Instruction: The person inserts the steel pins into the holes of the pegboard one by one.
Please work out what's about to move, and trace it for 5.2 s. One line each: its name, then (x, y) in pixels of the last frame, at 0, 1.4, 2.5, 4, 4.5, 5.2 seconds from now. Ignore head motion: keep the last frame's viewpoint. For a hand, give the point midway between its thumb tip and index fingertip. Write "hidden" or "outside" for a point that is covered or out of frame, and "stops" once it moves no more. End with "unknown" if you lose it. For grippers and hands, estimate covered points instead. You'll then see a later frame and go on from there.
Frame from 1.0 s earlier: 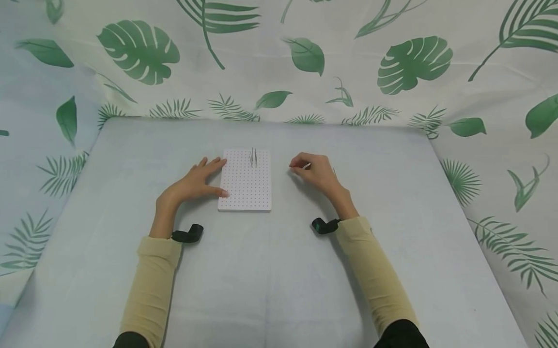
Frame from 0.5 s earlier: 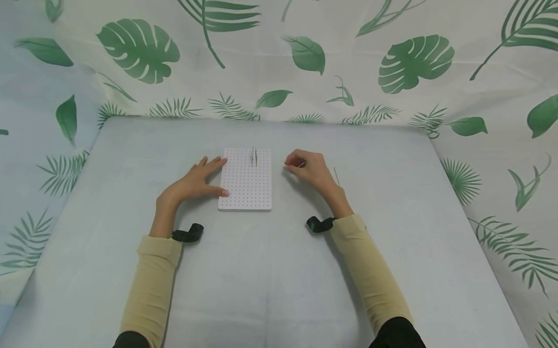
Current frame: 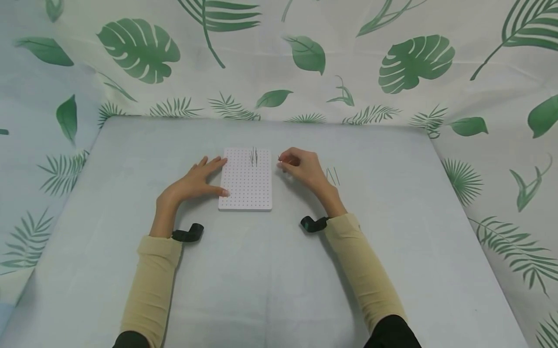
thin steel pin: (282, 162) (258, 161) (251, 166) stops
right hand: (289, 163) (269, 160) (261, 164) (299, 167) (314, 165) (335, 164)

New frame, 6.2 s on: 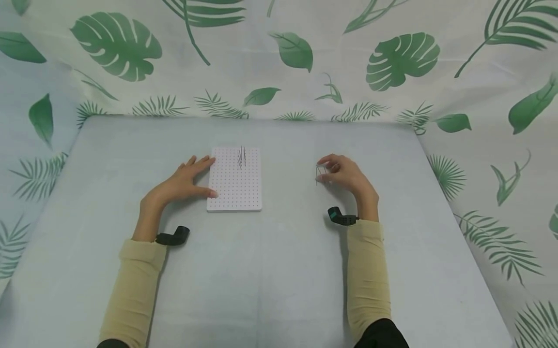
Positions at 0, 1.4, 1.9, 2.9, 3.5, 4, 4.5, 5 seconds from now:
thin steel pin: (316, 176) (316, 176) (310, 174) (314, 176) (315, 176) (315, 175) (317, 174) (321, 166)

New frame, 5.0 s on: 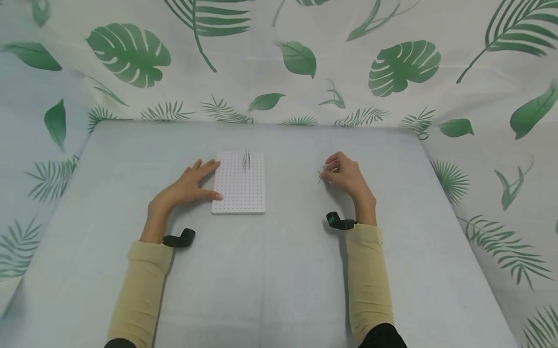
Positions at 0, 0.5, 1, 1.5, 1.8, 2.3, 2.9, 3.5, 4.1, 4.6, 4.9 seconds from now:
thin steel pin: (324, 169) (322, 166) (313, 163) (302, 162) (294, 163) (278, 160) (261, 159) (251, 162) stops
right hand: (334, 169) (331, 164) (323, 161) (313, 162) (304, 163) (289, 157) (271, 156) (262, 159) (261, 160) stops

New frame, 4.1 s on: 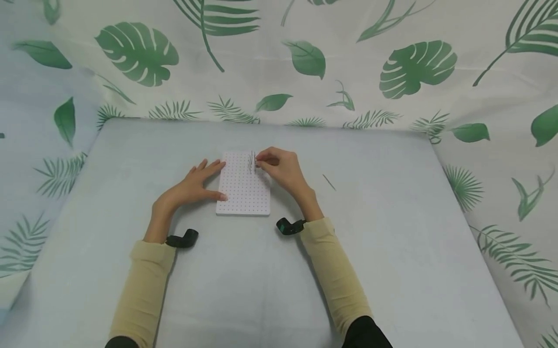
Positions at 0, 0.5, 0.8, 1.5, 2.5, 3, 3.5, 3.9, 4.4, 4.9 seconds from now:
right hand: (267, 162) (268, 162) (266, 164) (264, 166) (263, 170) (263, 171) (264, 171) (263, 172) (268, 171) (277, 169)

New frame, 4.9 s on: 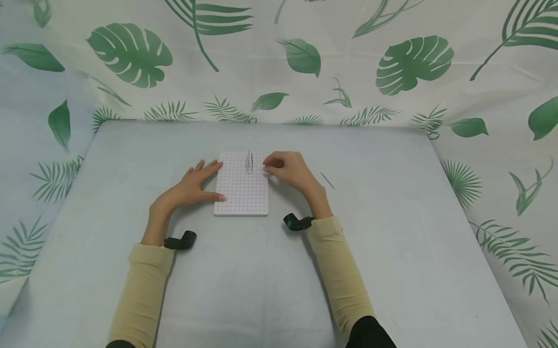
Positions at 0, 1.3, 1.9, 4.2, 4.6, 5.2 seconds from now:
right hand: (275, 168) (309, 167) (329, 165) (340, 179) stops

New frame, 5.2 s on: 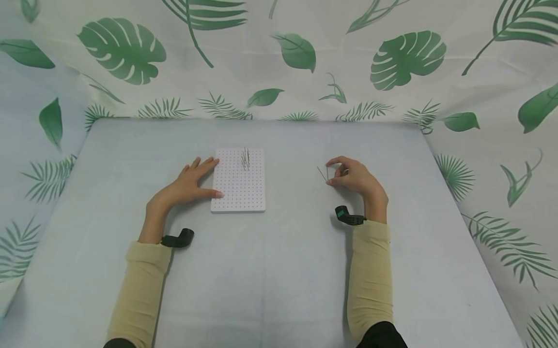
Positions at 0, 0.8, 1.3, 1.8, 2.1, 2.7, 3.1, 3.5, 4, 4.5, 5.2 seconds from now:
thin steel pin: (328, 174) (330, 165) (328, 161) (321, 159) (310, 159) (295, 161) (285, 159) (274, 161) (264, 161) (252, 162) (247, 166)
right hand: (337, 174) (341, 163) (337, 161) (330, 160) (319, 160) (305, 161) (294, 160) (284, 160) (274, 160) (263, 161) (257, 164)

